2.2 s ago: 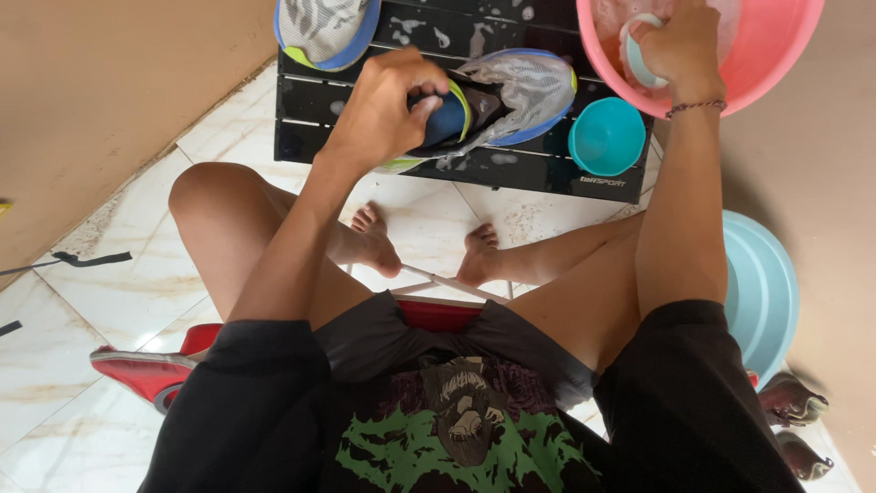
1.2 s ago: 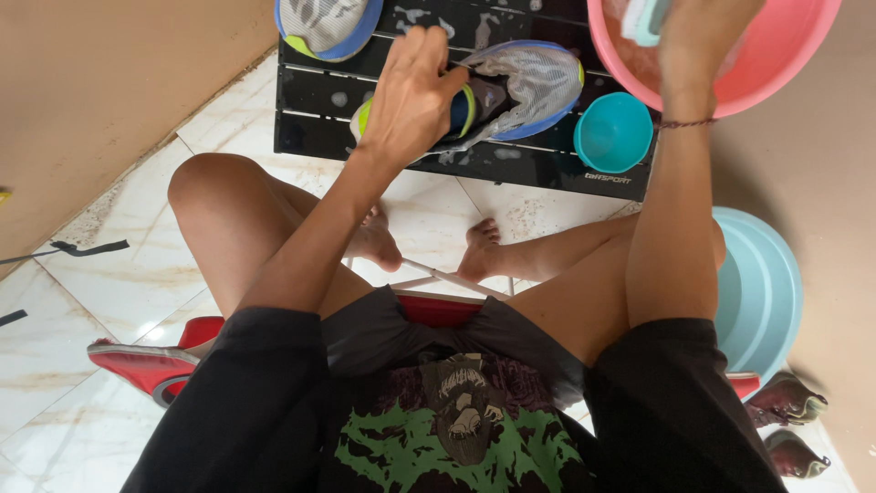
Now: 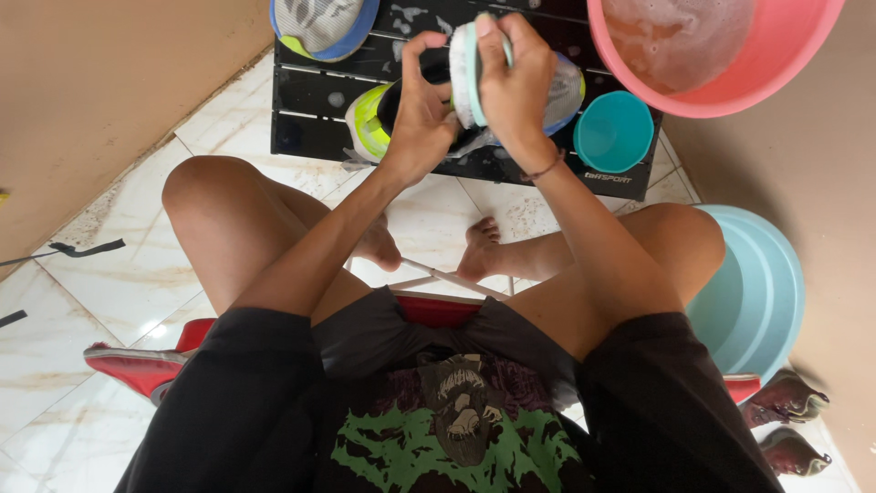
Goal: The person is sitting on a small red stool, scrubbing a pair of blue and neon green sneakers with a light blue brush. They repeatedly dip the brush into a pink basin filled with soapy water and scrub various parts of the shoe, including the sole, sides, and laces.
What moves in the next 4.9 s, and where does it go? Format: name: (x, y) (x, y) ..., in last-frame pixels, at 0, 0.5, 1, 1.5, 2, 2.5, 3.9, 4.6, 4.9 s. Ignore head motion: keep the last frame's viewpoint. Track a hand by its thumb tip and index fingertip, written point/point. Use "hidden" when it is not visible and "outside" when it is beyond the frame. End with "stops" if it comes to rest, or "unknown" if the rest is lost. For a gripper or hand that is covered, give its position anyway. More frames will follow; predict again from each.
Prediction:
light blue scrub brush: (471, 74) (497, 47) (465, 64) (483, 52) (456, 75) (473, 45) (483, 57) (466, 59) (474, 53)
blue and neon green sneaker: (463, 110) (469, 108) (472, 107) stops
left hand: (473, 111)/(447, 45) (447, 116)/(438, 53) (463, 129)/(454, 25) (462, 131)/(458, 22) (451, 127)/(448, 21) (458, 125)/(458, 22) (468, 66)/(453, 78) (458, 73)/(451, 72) (452, 85)/(450, 77)
right hand: (486, 19)/(492, 52) (517, 4)/outside (484, 18)/(494, 45) (498, 18)/(505, 3) (455, 53)/(463, 56) (473, 17)/outside (505, 21)/(506, 41) (494, 28)/(488, 37) (505, 14)/(498, 11)

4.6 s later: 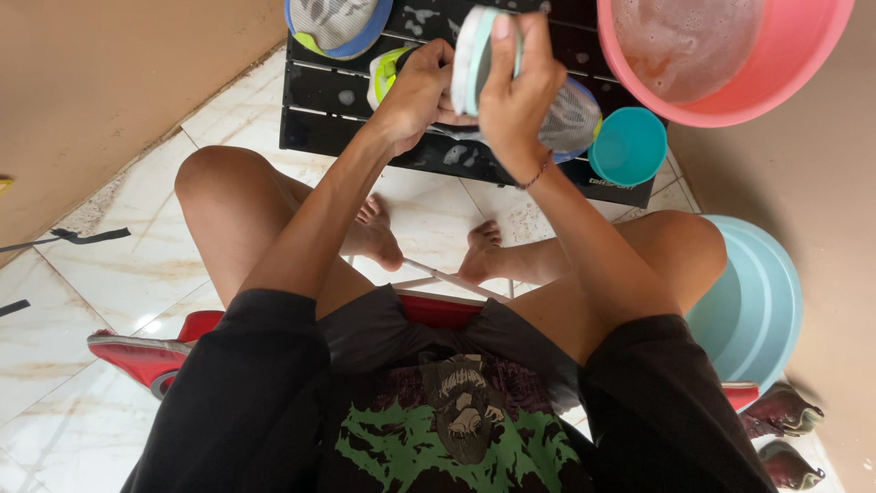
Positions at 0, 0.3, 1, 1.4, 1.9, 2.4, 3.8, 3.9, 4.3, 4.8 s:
light blue scrub brush: (476, 59) (484, 53) (496, 77) (549, 56) (491, 70) (483, 84) (468, 77) (465, 77) (475, 71) (528, 50)
left hand: (465, 73)/(459, 72) (459, 85)/(458, 77) (472, 70)/(464, 80) (505, 95)/(502, 92) (487, 111)/(489, 112) (481, 113)/(494, 92) (451, 16)/(455, 86) (451, 19)/(506, 73) (450, 17)/(444, 88) (440, 20)/(500, 74)
right hand: (505, 28)/(498, 38) (517, 15)/(509, 13) (503, 37)/(519, 64) (570, 4)/(578, 52) (498, 56)/(507, 62) (476, 61)/(497, 74) (445, 112)/(465, 137) (452, 90)/(473, 117) (471, 68)/(493, 101) (539, 22)/(558, 60)

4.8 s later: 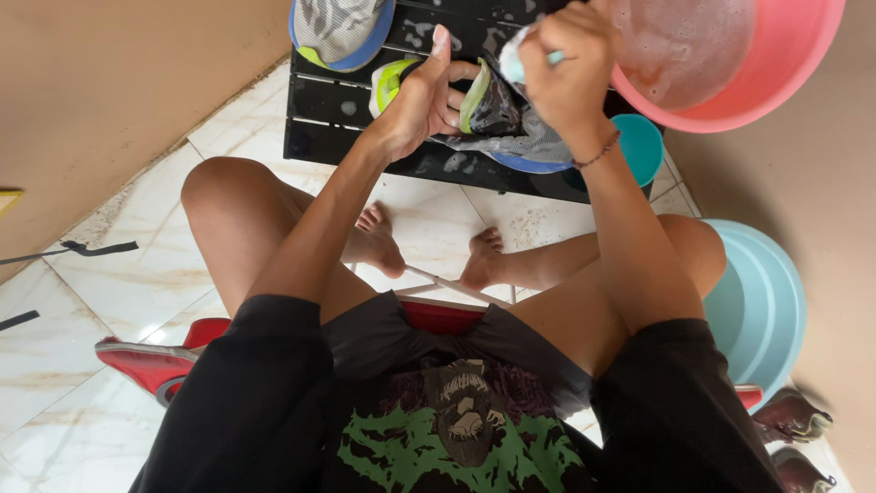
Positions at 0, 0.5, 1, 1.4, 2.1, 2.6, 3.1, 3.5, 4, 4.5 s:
light blue scrub brush: (526, 58) (634, 32) (649, 29) (659, 27) (638, 33) (643, 13) (469, 48) (443, 72) (450, 60) (461, 37)
blue and neon green sneaker: (487, 111) (482, 110) (479, 111) (480, 110) (477, 110) (481, 111) (492, 96) stops
left hand: (439, 30)/(498, 82) (453, 104)/(432, 97) (484, 110)/(497, 88) (489, 153)/(528, 100) (498, 120)/(517, 105) (428, 59)/(426, 61) (438, 86)/(423, 61) (427, 131)/(423, 81) (427, 126)/(425, 68) (430, 123)/(424, 67)
right hand: (536, 31)/(555, 67) outside/(694, 46) unknown

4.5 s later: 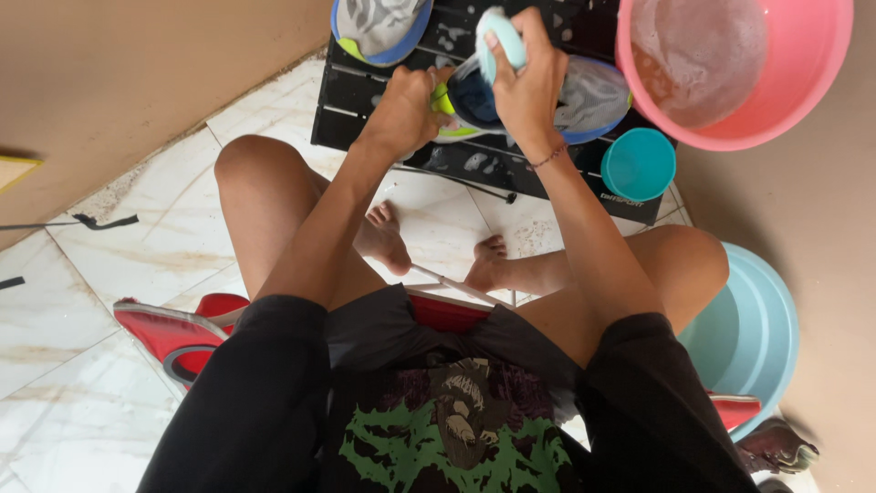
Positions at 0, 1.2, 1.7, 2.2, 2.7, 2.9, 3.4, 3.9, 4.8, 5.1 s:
light blue scrub brush: (498, 45) (649, 47) (631, 58) (622, 57) (610, 59) (610, 57) (622, 60) (612, 59) (556, 77) (556, 77)
blue and neon green sneaker: (517, 100) (518, 101) (517, 100) (513, 99) (514, 109) (514, 105) (514, 120) (510, 107) stops
left hand: (454, 127)/(455, 74) (483, 117)/(486, 83) (486, 115)/(482, 73) (462, 114)/(478, 90) (465, 128)/(484, 108) (464, 122)/(479, 107) (461, 107)/(482, 111) (457, 136)/(470, 127) (465, 141)/(465, 126) (466, 135)/(485, 120)
right hand: (491, 36)/(509, 50) (668, 17)/(664, 41) (636, 29)/(638, 49) (626, 27)/(630, 43) (613, 27)/(619, 44) (614, 29)/(617, 47) (625, 27)/(638, 49) (611, 33)/(619, 29) (558, 124)/(555, 83) (557, 126)/(554, 85)

